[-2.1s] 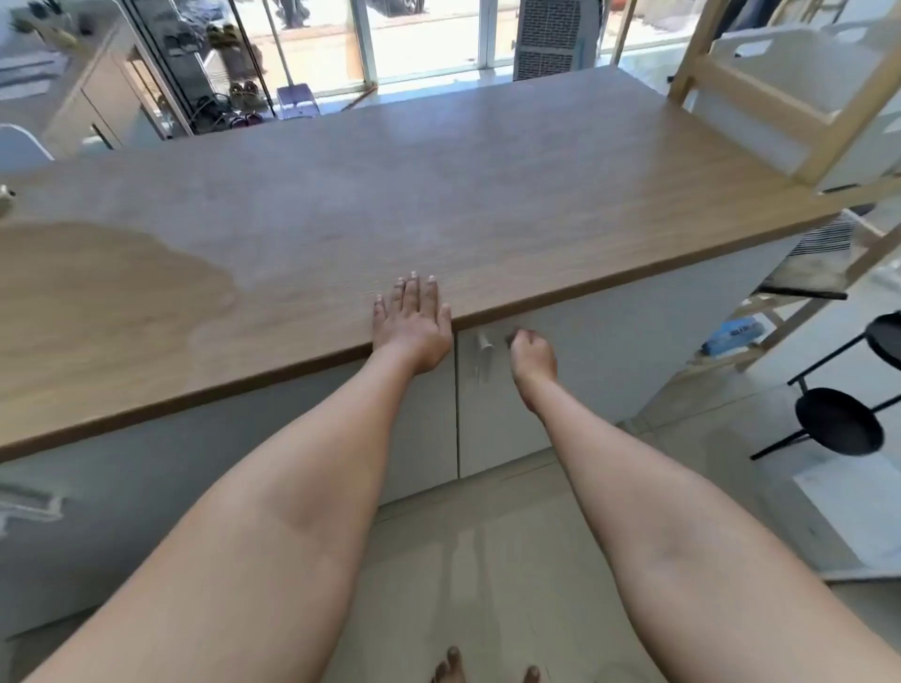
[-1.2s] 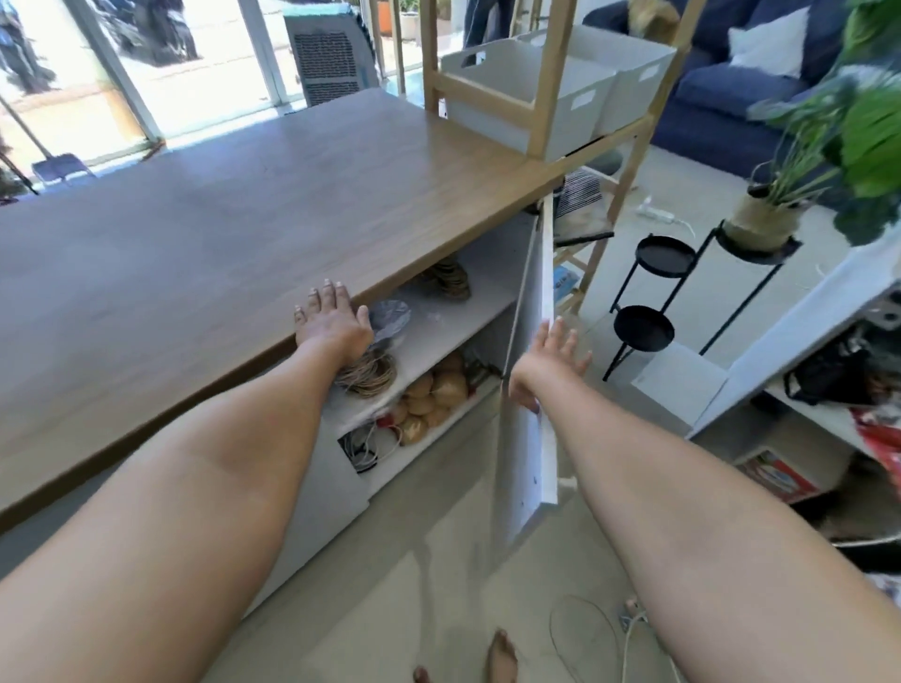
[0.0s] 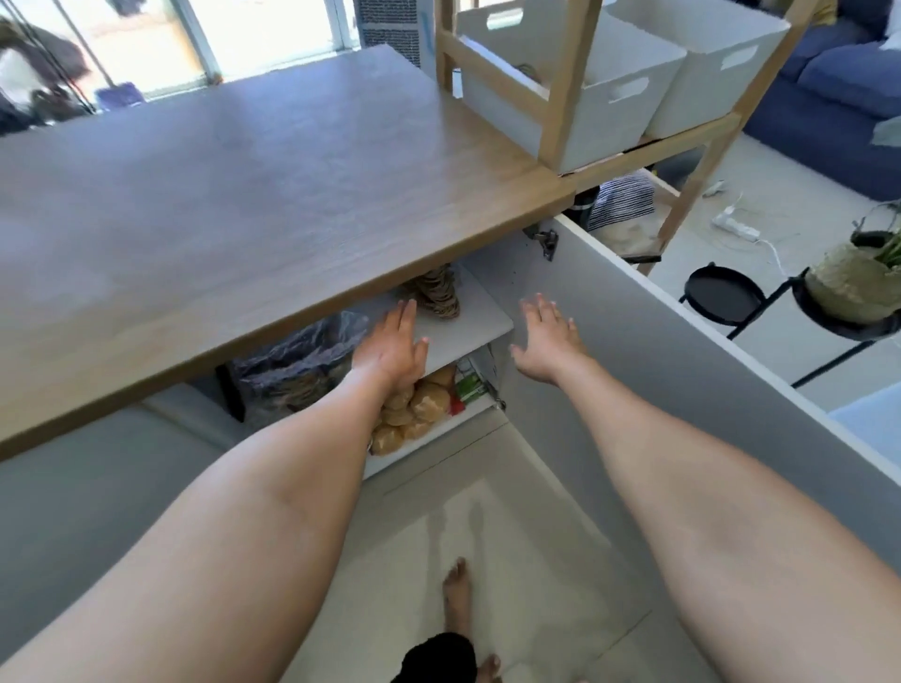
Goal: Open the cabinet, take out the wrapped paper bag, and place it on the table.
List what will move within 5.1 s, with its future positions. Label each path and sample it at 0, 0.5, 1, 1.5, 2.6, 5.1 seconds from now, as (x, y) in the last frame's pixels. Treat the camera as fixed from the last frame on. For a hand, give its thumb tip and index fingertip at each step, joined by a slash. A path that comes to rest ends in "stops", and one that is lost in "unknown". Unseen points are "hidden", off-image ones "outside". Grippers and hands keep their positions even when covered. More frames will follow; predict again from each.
stack of small brown paper bags: (436, 292) (436, 292) (436, 292) (418, 268) (449, 424) (357, 61)
clear plastic pack of small bags: hidden hidden (412, 281) (394, 241) (410, 374) outside
left hand: (426, 335)/(410, 295) (407, 297)/(384, 289) (408, 281)/(374, 295) (374, 261)/(388, 275) (411, 423)/(437, 438) (333, 53)/(312, 66)
right hand: (515, 344)/(527, 293) (469, 298)/(464, 271) (470, 273)/(463, 283) (436, 236)/(423, 250) (459, 391)/(467, 418) (412, 56)/(418, 67)

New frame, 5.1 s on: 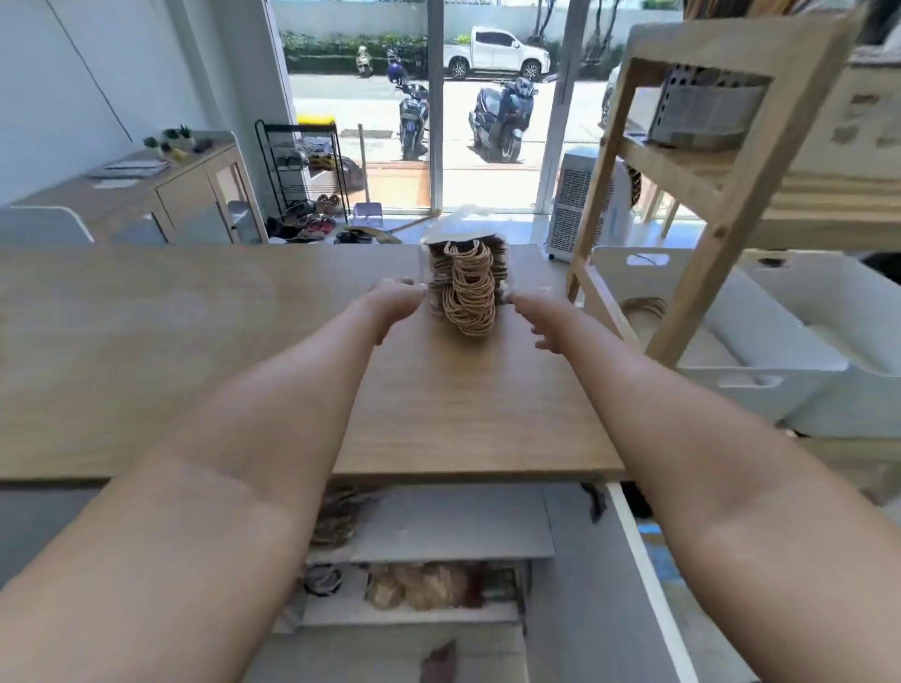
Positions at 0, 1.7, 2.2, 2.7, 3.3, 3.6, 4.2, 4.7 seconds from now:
stack of large brown paper bags: (335, 517) (333, 484) (348, 617) outside outside (15, 432) (287, 256) (320, 286)
clear plastic pack of large bags: (338, 500) (324, 489) (329, 674) outside outside outside (174, 212) (250, 213)
left hand: (427, 283)/(416, 282) (311, 462)/(296, 469) (321, 603)/(315, 626) outside outside outside (239, 209)/(241, 265) (289, 238)/(271, 271)
right hand: (503, 298)/(514, 301) (358, 481)/(368, 491) (389, 623)/(380, 635) outside outside (102, 359)/(108, 399) (311, 218)/(324, 251) (344, 268)/(354, 291)

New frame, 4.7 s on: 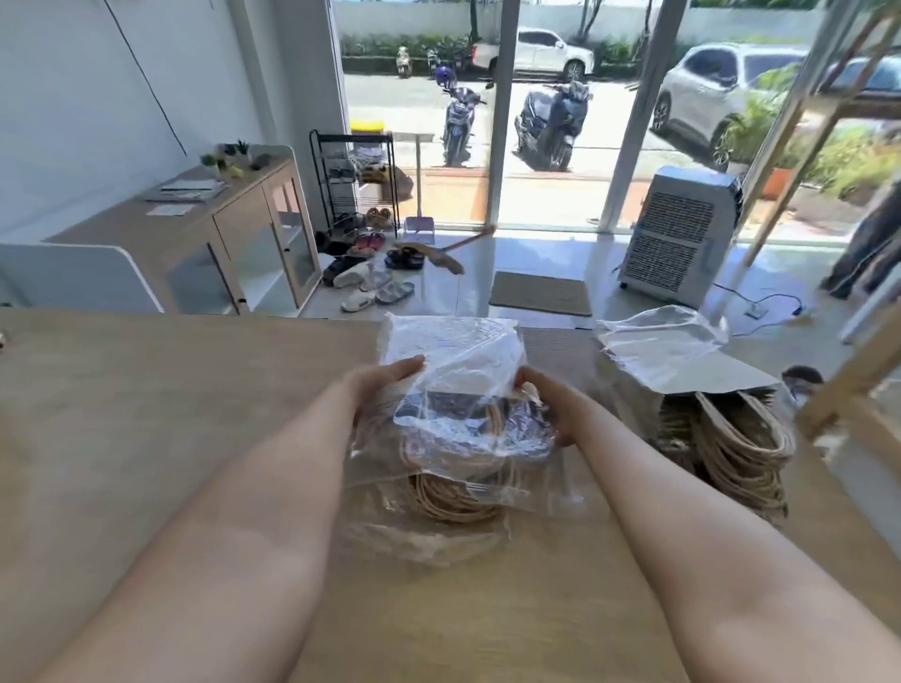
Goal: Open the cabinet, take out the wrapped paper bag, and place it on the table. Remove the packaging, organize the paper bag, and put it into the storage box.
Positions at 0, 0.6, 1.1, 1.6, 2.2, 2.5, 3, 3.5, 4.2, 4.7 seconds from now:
stack of small brown paper bags: (707, 411) (707, 411) (687, 421) (678, 416) (689, 414) (688, 410) (707, 398) (836, 501) (897, 674) (750, 641)
clear plastic pack of small bags: (669, 349) (669, 349) (676, 349) (669, 351) (689, 353) (695, 351) (683, 337) (749, 392) outside outside
stack of large brown paper bags: (453, 401) (435, 367) stops
clear plastic pack of large bags: (453, 401) (449, 361) stops
left hand: (431, 352)/(390, 380) (610, 299)/(565, 300) (714, 357)/(660, 344) (678, 335)/(647, 344) (677, 337)/(664, 357) (673, 342)/(659, 361) (672, 328)/(631, 337) (755, 370)/(656, 346) (876, 580)/(792, 617) (707, 681)/(733, 601)
right hand: (501, 392)/(498, 409) (669, 296)/(662, 304) (753, 371)/(752, 406) (707, 367)/(726, 398) (692, 382)/(711, 410) (684, 377)/(693, 415) (730, 381)/(743, 416) outside outside outside

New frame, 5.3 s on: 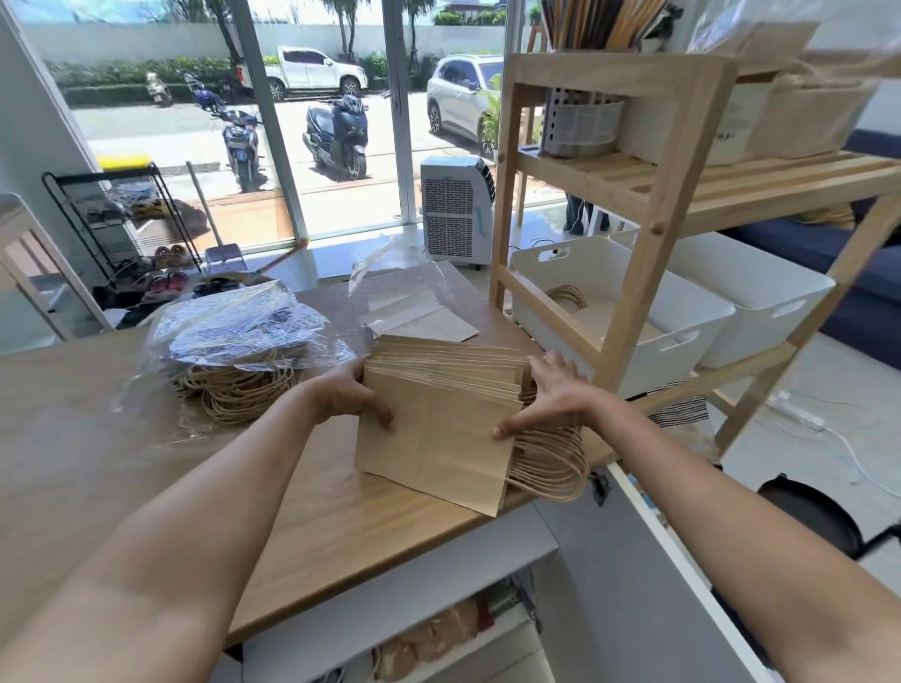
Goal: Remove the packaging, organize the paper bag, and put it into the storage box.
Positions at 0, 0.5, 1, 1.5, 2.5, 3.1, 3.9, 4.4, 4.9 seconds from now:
stack of small brown paper bags: (443, 420) (427, 406) (423, 405) (430, 418) (435, 428) (447, 389) (384, 382) (385, 384) (498, 369)
left hand: (394, 432)/(401, 374) (368, 424)/(373, 374) (378, 416)/(376, 363) (402, 421)/(409, 364) (397, 434)/(406, 368) (409, 414)/(398, 366) (371, 421)/(360, 368) (379, 412)/(368, 367) (478, 389)/(483, 337)
right hand: (493, 432)/(523, 363) (472, 428)/(494, 347) (465, 433)/(485, 360) (470, 381)/(467, 361) (466, 355)/(476, 401) (545, 377)/(536, 325) (357, 286)/(404, 214) (422, 305)/(388, 315) (538, 394)/(542, 338)

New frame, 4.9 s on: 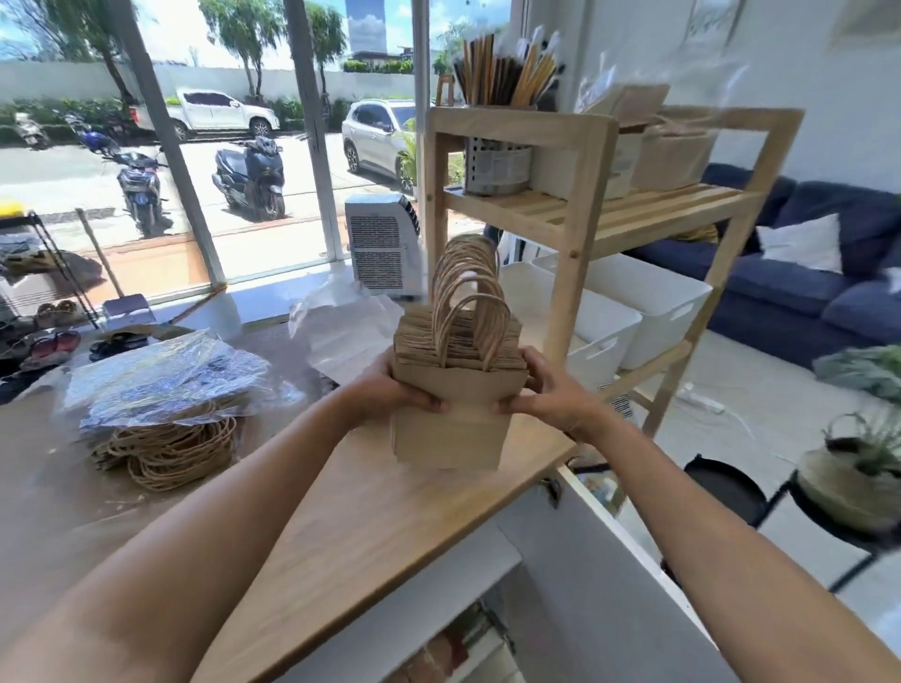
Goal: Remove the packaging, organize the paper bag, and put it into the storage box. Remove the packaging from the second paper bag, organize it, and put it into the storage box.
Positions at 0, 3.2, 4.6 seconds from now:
stack of small brown paper bags: (455, 391) (645, 298) hidden
left hand: (439, 413)/(437, 363) (643, 275)/(625, 293) (201, 440)/(163, 380)
right hand: (495, 410)/(492, 358) (678, 282)/(680, 264) (292, 382)/(299, 392)

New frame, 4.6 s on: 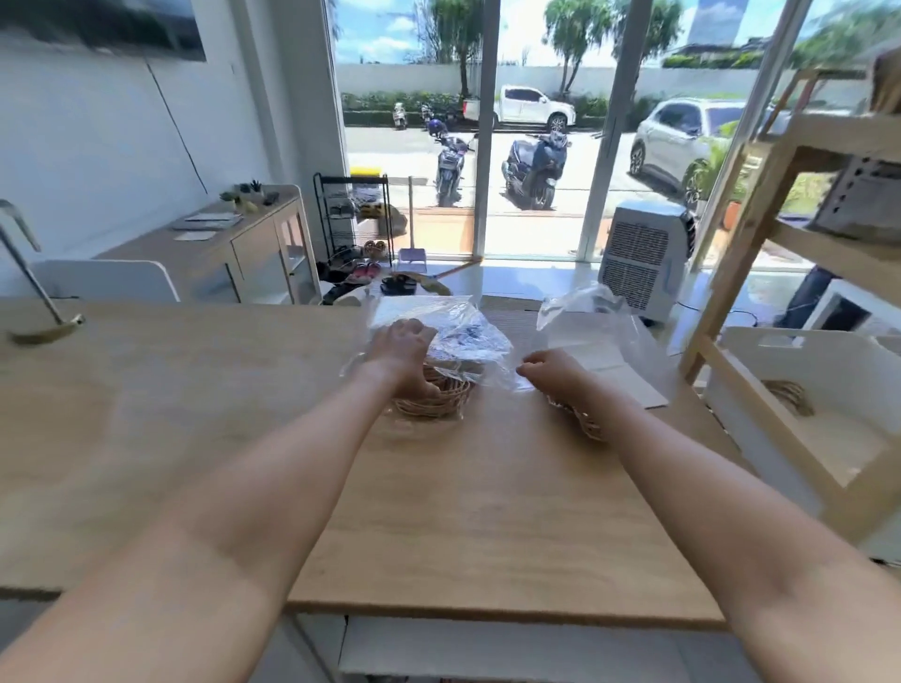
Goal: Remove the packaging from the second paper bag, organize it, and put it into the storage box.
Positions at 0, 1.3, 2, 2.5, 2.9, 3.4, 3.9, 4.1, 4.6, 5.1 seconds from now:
stack of large brown paper bags: (439, 352) (417, 339) (411, 329) (416, 327) (456, 335) (572, 407) (591, 487) (583, 495) (588, 505) (586, 504)
clear plastic pack of large bags: (443, 334) (369, 269) (357, 274) (356, 270) (362, 290) (427, 360) stops
left hand: (442, 390)/(433, 331) (345, 274)/(353, 282) (346, 296)/(354, 299) (347, 282)/(356, 289) (364, 265)/(375, 281) (474, 325)/(431, 279) (540, 450)/(522, 396) (526, 454)/(529, 394) (548, 465)/(545, 410) (524, 469)/(548, 399)
right hand: (523, 372)/(524, 382) (443, 309)/(468, 323) (422, 320)/(442, 330) (433, 320)/(439, 321) (488, 331)/(490, 339) (620, 400)/(630, 384) (673, 487)/(661, 443) (662, 518)/(661, 424) (690, 459)/(660, 450) (677, 474)/(660, 487)

